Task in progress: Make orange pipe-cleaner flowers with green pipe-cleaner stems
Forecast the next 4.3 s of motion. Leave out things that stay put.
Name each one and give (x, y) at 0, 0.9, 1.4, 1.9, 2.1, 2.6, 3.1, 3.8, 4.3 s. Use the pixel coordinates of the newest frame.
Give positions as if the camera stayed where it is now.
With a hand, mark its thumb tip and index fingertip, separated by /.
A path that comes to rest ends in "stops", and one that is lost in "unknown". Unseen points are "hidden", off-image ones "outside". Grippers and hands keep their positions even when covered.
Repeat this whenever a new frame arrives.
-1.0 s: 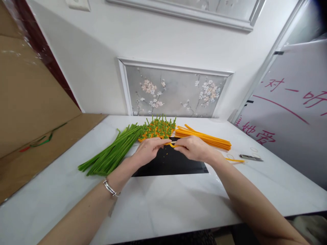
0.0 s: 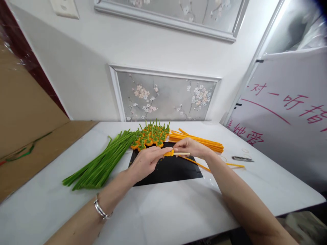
orange pipe cleaner: (171, 153) (163, 152) (165, 151) (161, 156) (162, 158) (163, 157) (163, 152) (162, 154) (166, 155)
thin wooden stick: (175, 154) (168, 149) (167, 148) (164, 153) (165, 157) (167, 156) (162, 149) (161, 150) (168, 156)
left hand: (161, 155)/(172, 149) (157, 156)/(164, 155) (156, 158)/(166, 152) (163, 159)/(165, 154) (164, 162)/(165, 157) (164, 160)/(165, 160) (158, 153)/(162, 149) (160, 157)/(163, 157) (164, 158)/(165, 159)
right hand: (173, 151)/(175, 156) (165, 149)/(169, 159) (165, 148)/(168, 158) (162, 154)/(170, 164) (165, 158)/(165, 161) (167, 154)/(165, 158) (167, 163)/(167, 165) (163, 153)/(164, 153) (167, 149)/(166, 150)

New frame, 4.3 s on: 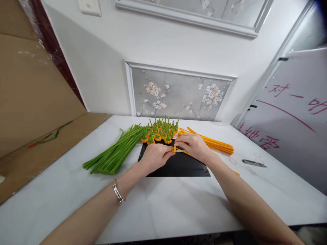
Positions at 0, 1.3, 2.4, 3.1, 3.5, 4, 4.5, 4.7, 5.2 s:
orange pipe cleaner: (175, 149) (170, 149) (174, 149) (170, 144) (172, 145) (177, 148) (176, 147) (173, 145) (170, 141)
thin wooden stick: (176, 151) (171, 147) (177, 150) (170, 140) (171, 142) (178, 151) (177, 145) (175, 144) (169, 138)
left hand: (172, 152)/(173, 153) (166, 148)/(169, 145) (174, 152)/(178, 144) (166, 143)/(170, 138) (170, 147)/(173, 143) (173, 151)/(175, 149) (172, 147)/(176, 143) (171, 148)/(175, 143) (169, 142)/(172, 144)
right hand: (176, 143)/(174, 145) (174, 150)/(176, 154) (175, 148)/(181, 156) (174, 151)/(179, 156) (175, 144)/(176, 144) (178, 143)/(180, 146) (178, 150)/(180, 155) (178, 143)/(178, 148) (174, 148)/(174, 145)

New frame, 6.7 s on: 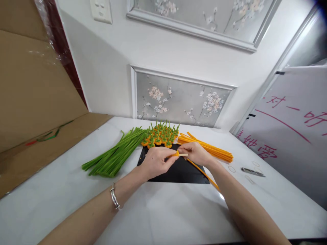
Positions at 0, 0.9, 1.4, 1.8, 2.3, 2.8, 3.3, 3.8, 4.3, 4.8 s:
orange pipe cleaner: (177, 154) (175, 152) (174, 150) (175, 152) (172, 152) (177, 151) (176, 151) (173, 150) (171, 153) (169, 148)
thin wooden stick: (178, 154) (175, 150) (177, 150) (178, 152) (172, 148) (178, 153) (177, 150) (173, 149) (172, 149) (169, 142)
left hand: (177, 156)/(177, 159) (172, 152)/(175, 151) (174, 152)/(176, 149) (174, 154)/(177, 150) (168, 150)/(171, 149) (172, 154)/(175, 151) (172, 151)/(176, 148) (174, 153)/(176, 149) (170, 151)/(172, 153) (166, 146)/(169, 146)
right hand: (180, 151)/(181, 157) (177, 158)/(179, 166) (179, 155)/(180, 161) (181, 152)/(177, 156) (178, 158)/(184, 165) (181, 144)/(179, 146) (179, 157)/(183, 163) (178, 149)/(178, 153) (178, 148)/(175, 149) (176, 156)/(179, 163)

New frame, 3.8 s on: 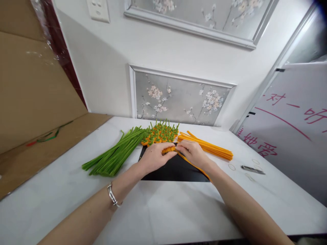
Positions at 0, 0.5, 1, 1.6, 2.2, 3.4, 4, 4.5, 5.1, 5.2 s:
thin wooden stick: (173, 148) (171, 148) (169, 141) (170, 149) (178, 155) (172, 145) (177, 154) (176, 151) (170, 145) (170, 145)
left hand: (173, 152)/(176, 148) (170, 150)/(171, 152) (166, 145)/(168, 145) (170, 151)/(174, 148) (174, 155)/(177, 151) (168, 147)/(173, 145) (173, 154)/(179, 147) (172, 151)/(180, 145) (171, 147)/(175, 144) (170, 147)/(174, 145)
right hand: (177, 148)/(177, 152) (177, 147)/(175, 148) (175, 155)/(179, 162) (178, 146)/(176, 149) (179, 146)/(181, 152) (179, 150)/(179, 154) (182, 143)/(181, 146) (181, 149)/(182, 155) (177, 156)/(183, 161) (177, 156)/(183, 161)

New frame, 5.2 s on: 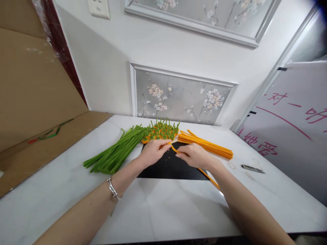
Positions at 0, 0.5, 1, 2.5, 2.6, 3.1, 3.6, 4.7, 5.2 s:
orange pipe cleaner: (172, 147) (175, 148) (178, 152) (178, 152) (178, 151) (176, 146) (174, 150) (174, 145) (171, 145)
thin wooden stick: (171, 143) (171, 148) (175, 153) (174, 153) (174, 152) (171, 145) (170, 148) (168, 144) (168, 141)
left hand: (171, 145)/(174, 143) (172, 151)/(175, 149) (176, 155)/(179, 148) (177, 154)/(175, 157) (177, 153)/(177, 153) (174, 148)/(179, 146) (174, 149)/(175, 151) (173, 145)/(176, 146) (169, 142)/(171, 144)
right hand: (177, 154)/(183, 159) (179, 145)/(178, 146) (180, 145)/(182, 150) (180, 143)/(184, 150) (180, 144)/(187, 152) (180, 150)/(181, 156) (178, 145)/(181, 152) (176, 152)/(173, 149) (177, 150)/(178, 156)

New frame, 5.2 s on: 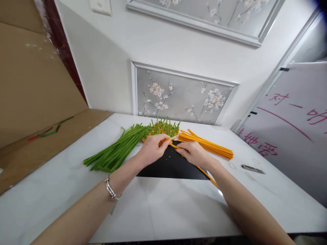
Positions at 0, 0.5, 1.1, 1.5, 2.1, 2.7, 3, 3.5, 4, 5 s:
orange pipe cleaner: (171, 144) (175, 147) (179, 152) (177, 151) (173, 145) (178, 150) (179, 153) (178, 150) (175, 145) (179, 150)
thin wooden stick: (169, 140) (171, 145) (173, 153) (173, 151) (169, 142) (172, 150) (172, 153) (172, 149) (168, 143) (171, 151)
left hand: (170, 141)/(172, 143) (171, 147)/(176, 145) (176, 155)/(176, 151) (177, 153)/(179, 148) (169, 143)/(173, 143) (175, 152)/(176, 151) (178, 156)/(175, 157) (178, 152)/(180, 147) (173, 143)/(175, 144) (179, 153)/(177, 153)
right hand: (178, 149)/(179, 155) (181, 147)/(179, 150) (182, 142)/(181, 145) (181, 147)/(183, 153) (180, 153)/(187, 159) (182, 143)/(181, 145) (180, 142)/(182, 146) (180, 145)/(187, 154) (181, 153)/(184, 159) (180, 142)/(182, 146)

